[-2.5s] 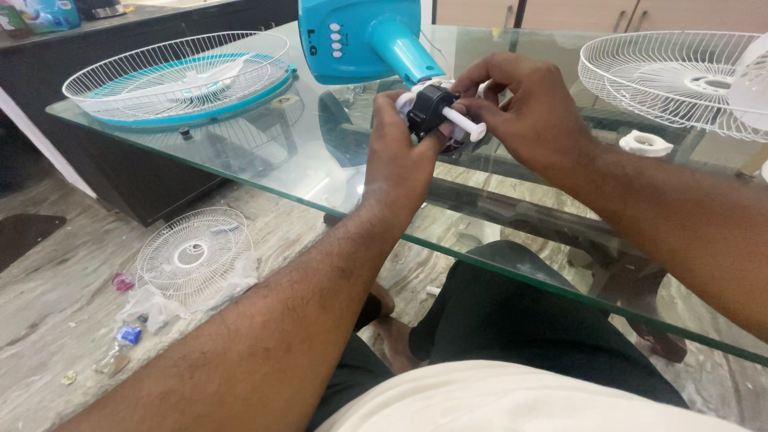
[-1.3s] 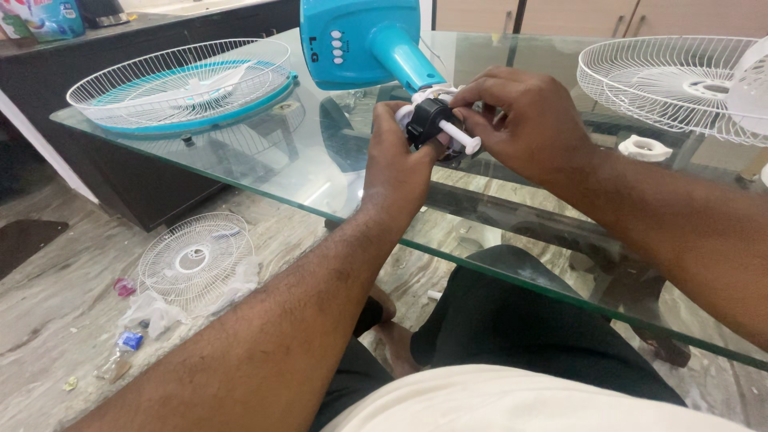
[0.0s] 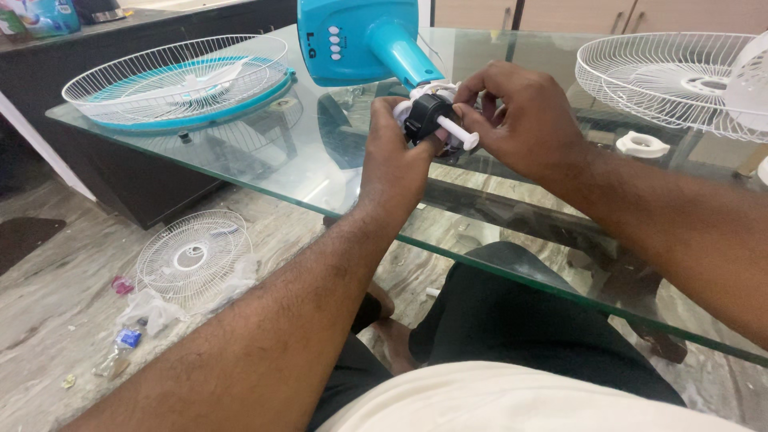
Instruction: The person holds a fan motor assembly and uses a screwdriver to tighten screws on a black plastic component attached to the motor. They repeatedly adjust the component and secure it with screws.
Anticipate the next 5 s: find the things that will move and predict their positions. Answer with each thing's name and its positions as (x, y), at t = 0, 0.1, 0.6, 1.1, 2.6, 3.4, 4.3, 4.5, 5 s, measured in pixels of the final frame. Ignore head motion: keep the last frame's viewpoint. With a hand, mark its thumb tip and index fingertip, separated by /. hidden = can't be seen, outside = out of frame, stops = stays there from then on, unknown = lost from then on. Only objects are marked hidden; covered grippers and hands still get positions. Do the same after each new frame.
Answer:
yellow screwdriver: hidden hidden hidden hidden hidden hidden (553, 173) (567, 171) (515, 135)
left hand: (447, 131)/(409, 105) (447, 131)/(410, 106) (445, 132)/(408, 106) (445, 133)/(410, 106) (444, 116)/(430, 103) (446, 122)/(423, 98) (450, 128)/(429, 107) stops
right hand: (459, 114)/(462, 100) (457, 113)/(461, 99) (456, 113)/(455, 98) (456, 116)/(457, 100) (450, 123)/(460, 110) (455, 130)/(461, 118) (541, 182)/(557, 162) (547, 162)/(559, 153) (508, 148)/(517, 135)

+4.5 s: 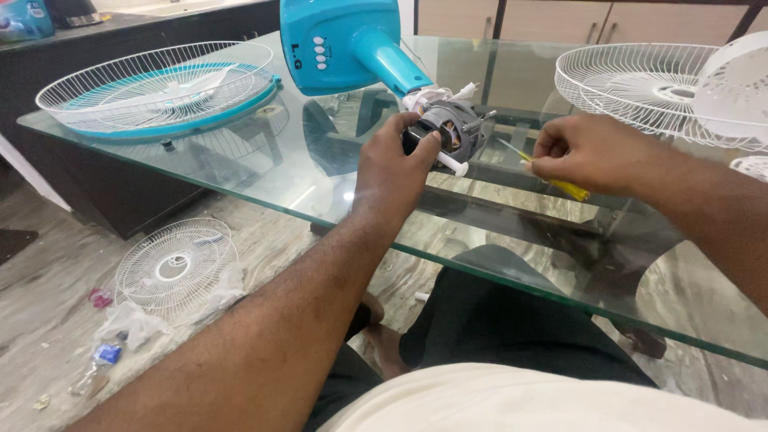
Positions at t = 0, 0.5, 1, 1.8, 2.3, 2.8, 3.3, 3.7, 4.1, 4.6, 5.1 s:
yellow screwdriver: (548, 175) (497, 142) (494, 146) (488, 146) (467, 151) (485, 134) (481, 147) (479, 146) (475, 145) (451, 109) (458, 121)
left hand: (434, 135)/(415, 117) (433, 137)/(415, 118) (432, 135)/(413, 117) (423, 126)/(407, 114) (426, 127)/(414, 115) (427, 119)/(392, 107) (444, 223)/(430, 205) (434, 213)/(417, 207) (433, 147)/(424, 143) (416, 115)/(420, 118) (426, 111)/(440, 124)
right hand: (529, 167)/(540, 158) (492, 155)/(499, 142) (488, 159)/(494, 146) (481, 166)/(491, 142) (474, 154)/(482, 160) (493, 145)/(497, 143) (488, 159)/(494, 153) (486, 158)/(488, 154) (464, 165)/(466, 147) (433, 132)/(435, 117) (438, 135)/(443, 123)

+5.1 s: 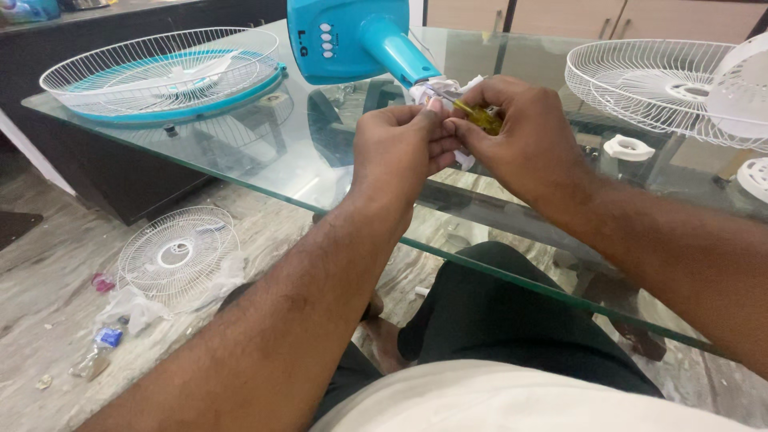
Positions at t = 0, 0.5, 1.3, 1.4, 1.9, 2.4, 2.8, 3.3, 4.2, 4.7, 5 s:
black plastic gearbox with white knob: (462, 158) (462, 158) (427, 134) (426, 134) (426, 135) (428, 131) (431, 127) stops
yellow screwdriver: (470, 113) (471, 111) (469, 111) (469, 114) (476, 110) (473, 108) (471, 113) (468, 114) (495, 131) stops
left hand: (437, 101)/(451, 116) (444, 103)/(454, 114) (444, 138)/(433, 115) (446, 135)/(434, 117) (448, 130)/(430, 118) (448, 130)/(428, 111) (447, 129)/(424, 95) stops
right hand: (449, 126)/(455, 114) (454, 129)/(457, 118) (453, 135)/(462, 127) (448, 137)/(459, 126) (449, 135)/(467, 114) (452, 136)/(465, 118) (453, 136)/(462, 125) (453, 134)/(461, 123) (495, 149)/(497, 133) stops

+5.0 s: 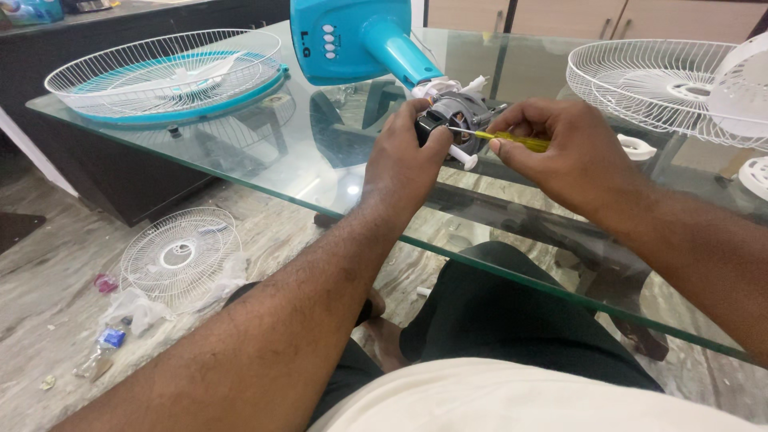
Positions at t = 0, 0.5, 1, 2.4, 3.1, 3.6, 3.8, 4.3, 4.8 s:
yellow screwdriver: (498, 137) (483, 139) (484, 142) (490, 144) (492, 146) (481, 144) (481, 142) (492, 145) (479, 142)
right hand: (496, 153)/(498, 135) (492, 146)/(495, 140) (489, 141)/(498, 155) (486, 155)/(497, 141) (482, 159)/(496, 140) (482, 150)/(489, 147) (486, 153)/(492, 147) (484, 160)/(496, 146) (483, 150)/(494, 151)

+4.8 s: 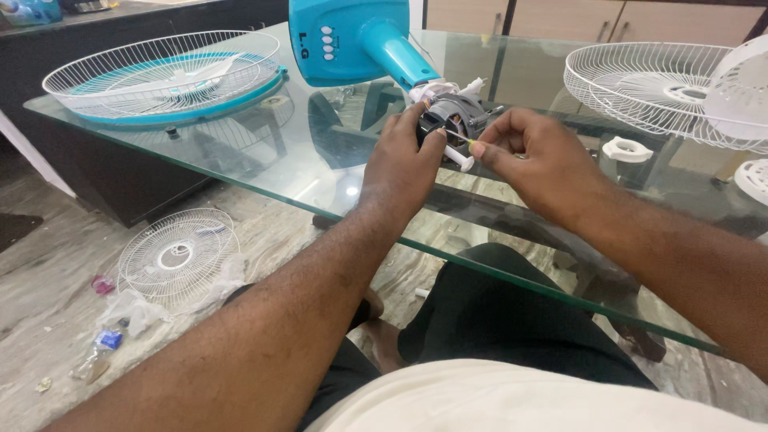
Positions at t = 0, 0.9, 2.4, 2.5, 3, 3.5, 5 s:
left hand: (439, 133)/(419, 103) (436, 132)/(416, 103) (419, 110)/(422, 105) (418, 111)/(421, 105) (418, 111)/(421, 107) (418, 111)/(422, 107) (427, 116)/(420, 111)

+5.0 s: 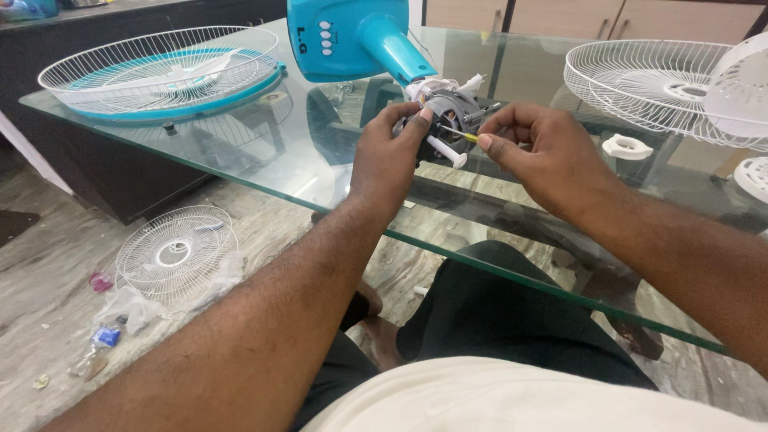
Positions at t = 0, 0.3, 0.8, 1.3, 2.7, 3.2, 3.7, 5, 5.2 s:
left hand: (427, 111)/(419, 107) (426, 112)/(420, 109) (427, 112)/(419, 109) (429, 113)/(418, 110) (372, 111)/(371, 130) (420, 218)/(408, 204) (399, 171)/(394, 173) (463, 140)/(449, 161) (462, 139)/(449, 163)
right hand: (482, 146)/(485, 142) (477, 153)/(486, 147) (485, 137)/(482, 147) (478, 158)/(491, 145) (481, 145)/(484, 145) (481, 148)/(485, 149) (480, 146)/(481, 146) (461, 169)/(459, 150) (460, 168)/(459, 152)

